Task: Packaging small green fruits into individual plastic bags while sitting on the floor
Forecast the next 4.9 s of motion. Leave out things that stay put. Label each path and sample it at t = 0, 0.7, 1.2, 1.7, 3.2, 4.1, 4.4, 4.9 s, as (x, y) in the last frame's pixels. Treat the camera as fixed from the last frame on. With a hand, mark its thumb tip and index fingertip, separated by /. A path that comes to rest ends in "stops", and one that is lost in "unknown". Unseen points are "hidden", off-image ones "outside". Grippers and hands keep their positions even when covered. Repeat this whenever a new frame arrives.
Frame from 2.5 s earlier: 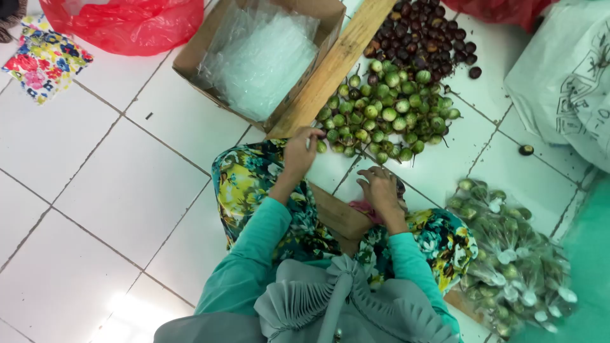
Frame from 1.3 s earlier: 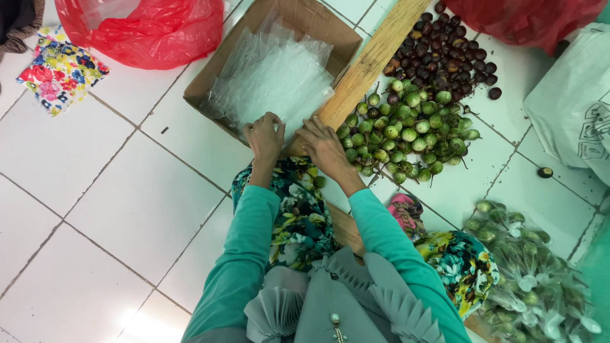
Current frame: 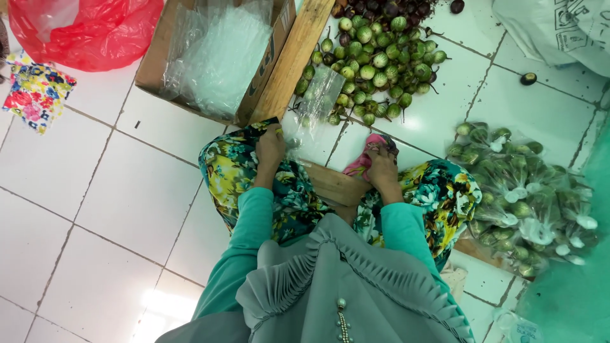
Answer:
pink patterned cloth: (370, 156) (375, 152) (352, 161) (363, 164) (387, 168) (387, 168) (387, 168) (371, 165)
small clear plastic bag: (315, 107) (315, 107) (315, 107) (315, 107) (320, 143) (342, 182) (338, 179) (313, 118)
small round green fruit: hidden (290, 135) (316, 144) (342, 154) (360, 151) (349, 157) (334, 149) (310, 135)
left hand: (277, 135)/(277, 127) (292, 139)/(290, 130) (334, 165)/(339, 158) (342, 153)/(340, 153) (305, 104)/(307, 97) (346, 169)/(346, 166) (328, 175)/(328, 174) (316, 96)/(316, 87)
right hand: (372, 168)/(366, 153) (380, 160)/(374, 139) (358, 155)/(358, 152) (367, 156)/(366, 147) (375, 145)/(370, 148) (359, 156)/(362, 159) (354, 174)/(348, 167) (366, 171)/(363, 151)

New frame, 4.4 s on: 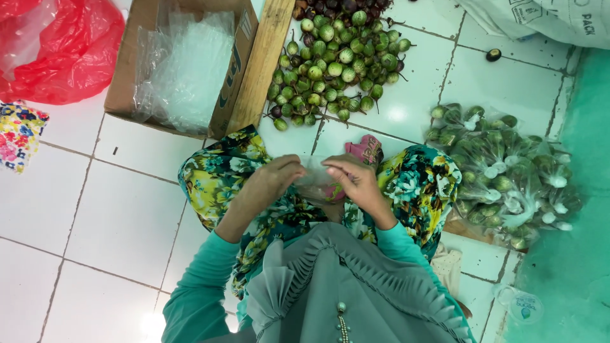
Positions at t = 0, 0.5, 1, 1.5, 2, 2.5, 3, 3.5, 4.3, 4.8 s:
pink patterned cloth: (360, 158) (350, 160) (354, 172) (355, 173) (374, 122) (368, 141) (345, 153) (358, 153) stops
small clear plastic bag: (315, 177) (283, 120) (292, 96) (292, 96) (292, 96) (292, 96) (292, 96) (292, 96) (291, 106) (286, 124)
small round green fruit: (312, 148) (285, 138) (288, 134) (288, 134) (288, 134) (288, 134) (288, 134) (288, 134) (288, 136) (282, 139)
small round green fruit: hidden hidden hidden hidden hidden (331, 140) (334, 154) (318, 157) (337, 135) (290, 102)
left hand: (304, 175)/(304, 173) (282, 98)/(279, 90) (355, 104)/(354, 94) (361, 108)/(359, 96) (348, 117)/(347, 121) (330, 139)/(338, 125) (335, 150)/(327, 143) (317, 147)/(318, 144) (288, 80)/(288, 76) (281, 109)/(276, 110)
right hand: (329, 170)/(323, 163) (348, 166)/(342, 146) (348, 166)/(342, 159) (346, 166)/(340, 158) (360, 135)/(370, 113) (392, 133)/(384, 129) (346, 143)/(345, 140) (330, 149)/(327, 145) (354, 130)/(347, 133) (289, 93)/(298, 97)

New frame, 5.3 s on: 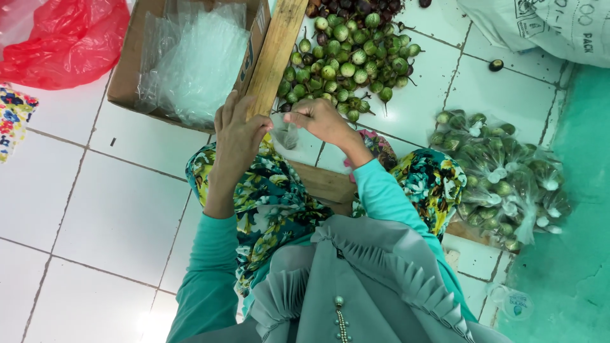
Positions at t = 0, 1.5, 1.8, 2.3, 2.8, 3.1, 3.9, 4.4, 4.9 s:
pink patterned cloth: (376, 151) (366, 145) (377, 125) (395, 132) (369, 139) (358, 141) (375, 142) stops
small clear plastic bag: (285, 133) (290, 96) (290, 96) (290, 96) (290, 96) (290, 96) (290, 96) (292, 111) (287, 107)
small round green fruit: hidden hidden hidden (364, 128) (351, 142) (347, 143) (337, 144) (342, 127) (346, 131)
left hand: (269, 127)/(268, 126) (327, 81)/(319, 65) (371, 142)/(363, 119) (370, 140)/(358, 118) (354, 136)/(348, 135) (350, 132)/(342, 138) (333, 132)/(328, 135) (290, 53)/(293, 43) (288, 82)/(285, 78)
right hand: (284, 112)/(292, 127) (378, 153)/(366, 134) (372, 142)/(379, 106) (406, 128)/(406, 129) (375, 144)/(374, 122) (359, 150)/(361, 123) (349, 138)/(345, 133) (359, 125)/(354, 122) (354, 129)/(350, 127)

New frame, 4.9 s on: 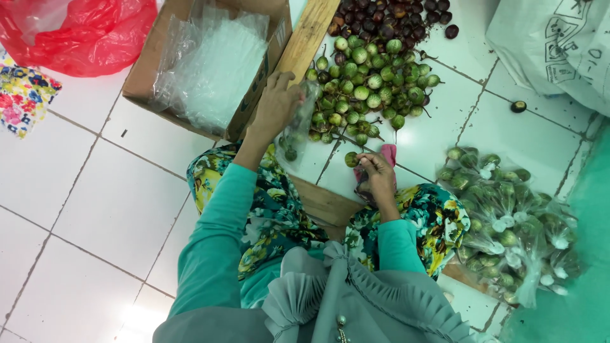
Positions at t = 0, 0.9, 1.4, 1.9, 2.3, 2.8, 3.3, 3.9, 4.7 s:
small clear plastic bag: (296, 126) (283, 150) (288, 155) (290, 161) (309, 175) (319, 209) (339, 208) (350, 212) (349, 212)
small round green fruit: (291, 154) (269, 170) hidden hidden hidden hidden hidden hidden hidden
small round green fruit: (352, 159) (292, 145) hidden hidden hidden hidden hidden hidden hidden
left hand: (301, 102)/(298, 99) (286, 135)/(284, 134) (287, 148)/(285, 147) (281, 154)/(280, 138) (328, 192)/(319, 175) (336, 236)/(342, 243) (343, 240)/(343, 243) (348, 229)/(343, 241) (346, 228)/(342, 241)
right hand: (360, 159)/(356, 155) (282, 127)/(288, 134) (293, 161)/(300, 157) (288, 166)/(293, 161) (283, 177)/(289, 170) (303, 175)/(305, 156) (341, 202)/(344, 200) (361, 191)/(368, 187) (371, 189)/(371, 189)

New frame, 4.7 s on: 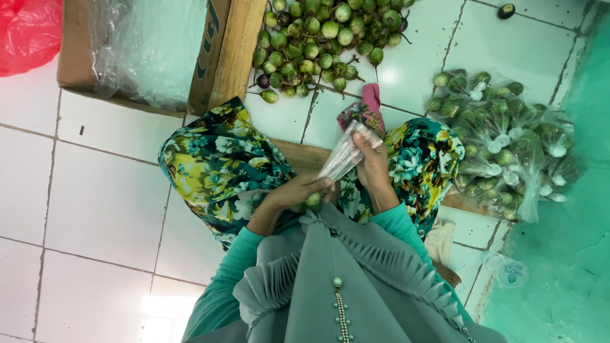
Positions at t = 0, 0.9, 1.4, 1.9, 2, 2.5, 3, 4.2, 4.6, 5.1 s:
small clear plastic bag: (337, 164) (333, 163) (330, 161) (323, 186) (328, 186) (310, 189) (328, 178) (316, 155) (312, 146) (311, 145)
left hand: (337, 180)/(335, 194) (328, 171)/(322, 189) (322, 171)/(320, 186) (326, 190)/(322, 195) (325, 184)/(324, 200) (320, 179)/(315, 197) (320, 175)/(320, 187) (314, 147)/(321, 126) (310, 141)/(308, 139) (315, 147)/(311, 145)
right hand: (356, 135)/(356, 135) (342, 142)/(345, 141) (381, 128)/(381, 120) (339, 186)/(338, 180) (348, 180)/(346, 179) (328, 188)/(315, 170) (360, 168)/(352, 183) (323, 139)/(326, 135) (314, 142)/(315, 137) (317, 144)/(310, 132)

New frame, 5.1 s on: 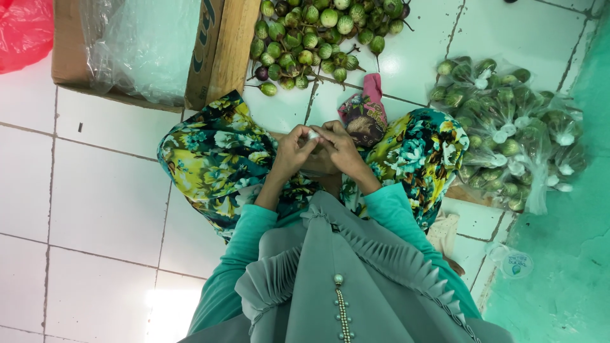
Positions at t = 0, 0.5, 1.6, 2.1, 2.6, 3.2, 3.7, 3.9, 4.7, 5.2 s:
small clear plastic bag: (314, 139) (310, 144) (321, 138) (323, 142) (324, 132) (450, 145) (542, 210) (537, 231) (524, 172) (518, 152)
left hand: (317, 141)/(314, 139) (310, 139)/(309, 139) (318, 138)/(321, 127) (322, 139)/(319, 128) (329, 136)/(328, 134) (460, 161)/(464, 132) (532, 178)/(545, 170) (528, 167)/(547, 172) (510, 165)/(542, 159) (411, 105)/(426, 96)
right hand: (320, 138)/(312, 126) (318, 145)/(315, 120) (321, 132)/(323, 126) (321, 134)/(318, 123) (331, 135)/(329, 121) (472, 144)/(468, 140) (578, 218)/(569, 216) (573, 244)/(564, 240) (547, 175)/(550, 165) (522, 161)/(524, 151)

